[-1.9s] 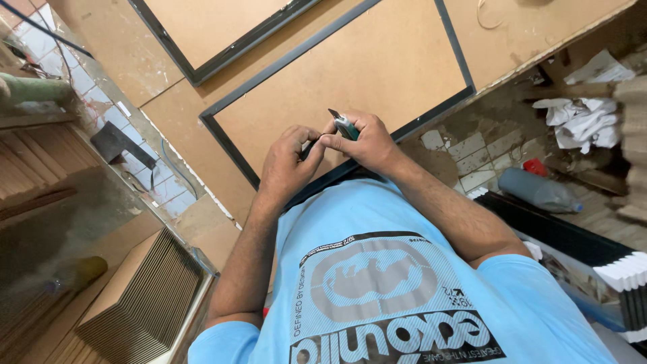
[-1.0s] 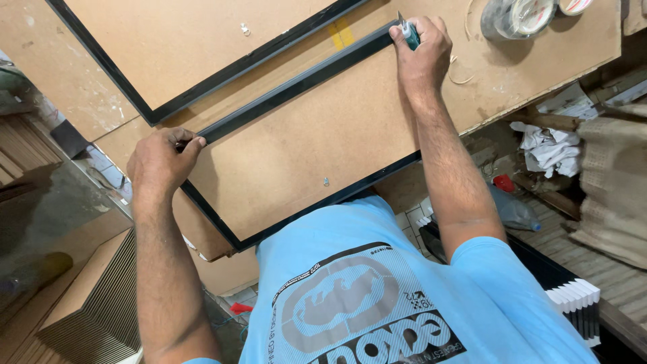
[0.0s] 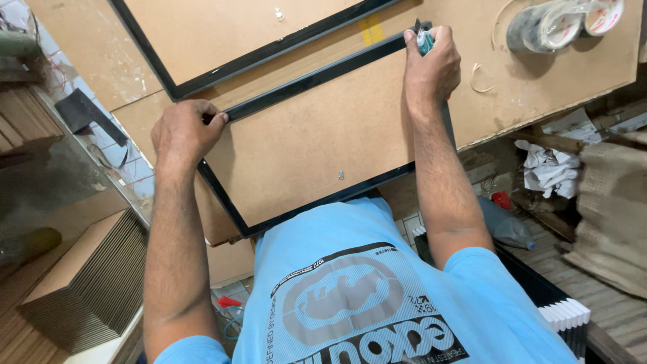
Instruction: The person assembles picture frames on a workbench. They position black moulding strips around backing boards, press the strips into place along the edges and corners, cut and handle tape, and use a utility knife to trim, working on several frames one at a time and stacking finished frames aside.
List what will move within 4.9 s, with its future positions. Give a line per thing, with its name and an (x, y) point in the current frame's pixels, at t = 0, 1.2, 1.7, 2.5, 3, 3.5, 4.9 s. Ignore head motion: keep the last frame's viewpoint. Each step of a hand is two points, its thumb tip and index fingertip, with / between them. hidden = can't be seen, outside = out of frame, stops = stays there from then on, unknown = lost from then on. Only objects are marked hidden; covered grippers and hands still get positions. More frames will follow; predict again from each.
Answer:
teal utility knife: (424, 40) (408, 46) (321, 90) (198, 153) (317, 96) (182, 161) (320, 212)
black tape roll: (205, 119) (151, 155) (149, 151) (162, 157) (161, 156) (154, 155) (269, 229)
left hand: (225, 117)/(217, 117) (167, 153)/(167, 148) (165, 148)/(168, 146) (169, 148)/(172, 147) (172, 145)/(173, 142) (162, 143)/(163, 141) (283, 225)/(276, 218)
right hand: (410, 31)/(430, 39) (383, 33)/(395, 36) unknown

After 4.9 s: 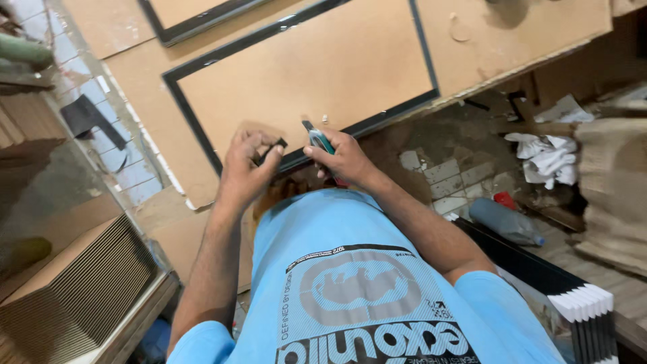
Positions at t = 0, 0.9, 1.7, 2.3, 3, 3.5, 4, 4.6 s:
teal utility knife: (321, 142) (478, 134) outside outside outside outside (462, 50) (469, 69)
black tape roll: (265, 155) (449, 130) (463, 59) (450, 104) (451, 102) stops
left hand: (280, 149)/(274, 143) (461, 140)/(457, 131) (478, 43)/(463, 35) (455, 86)/(454, 101) (453, 81)/(453, 87) (452, 77)/(450, 86) stops
right hand: (306, 150)/(311, 152) (476, 130)/(482, 128) outside outside unknown

